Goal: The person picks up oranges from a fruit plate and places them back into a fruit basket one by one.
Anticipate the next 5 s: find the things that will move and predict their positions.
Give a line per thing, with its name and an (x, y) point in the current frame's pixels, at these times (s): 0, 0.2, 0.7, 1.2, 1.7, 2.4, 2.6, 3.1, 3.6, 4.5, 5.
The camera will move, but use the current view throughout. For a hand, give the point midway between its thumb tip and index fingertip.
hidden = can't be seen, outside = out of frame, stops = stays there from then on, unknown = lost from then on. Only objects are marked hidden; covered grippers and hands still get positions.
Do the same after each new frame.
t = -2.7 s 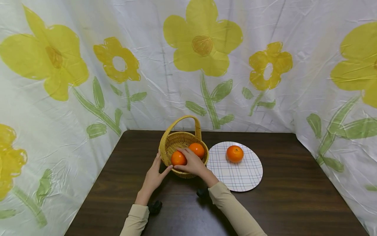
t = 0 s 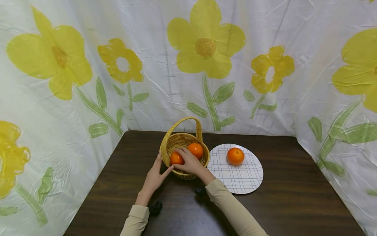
right hand: (170, 158) (171, 157) (171, 157) (173, 158) (177, 157) (183, 156) (185, 156) (192, 156) (199, 156) (213, 156) (221, 155)

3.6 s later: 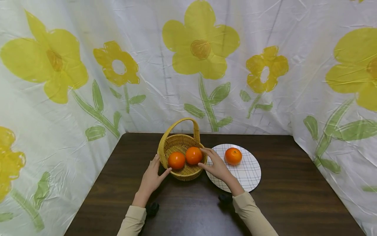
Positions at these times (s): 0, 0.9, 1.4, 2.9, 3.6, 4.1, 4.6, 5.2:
orange: (233, 156) (233, 156) (233, 156) (233, 156) (233, 156) (232, 156) (229, 155) (224, 153)
right hand: (197, 157) (211, 156) (218, 155) (230, 155) (229, 153) (228, 154) (225, 153) (220, 151)

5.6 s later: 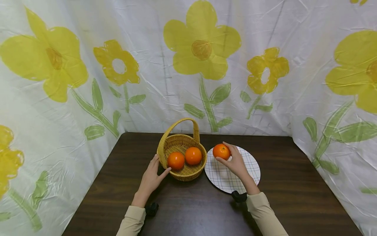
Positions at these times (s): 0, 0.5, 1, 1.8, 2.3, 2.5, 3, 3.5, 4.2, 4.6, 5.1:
orange: (221, 153) (218, 152) (214, 151) (206, 151) (202, 154) (200, 155) (195, 158) (191, 161) (189, 164) stops
right hand: (217, 151) (213, 150) (209, 149) (201, 150) (197, 152) (195, 154) (190, 157) (186, 161) (184, 163) stops

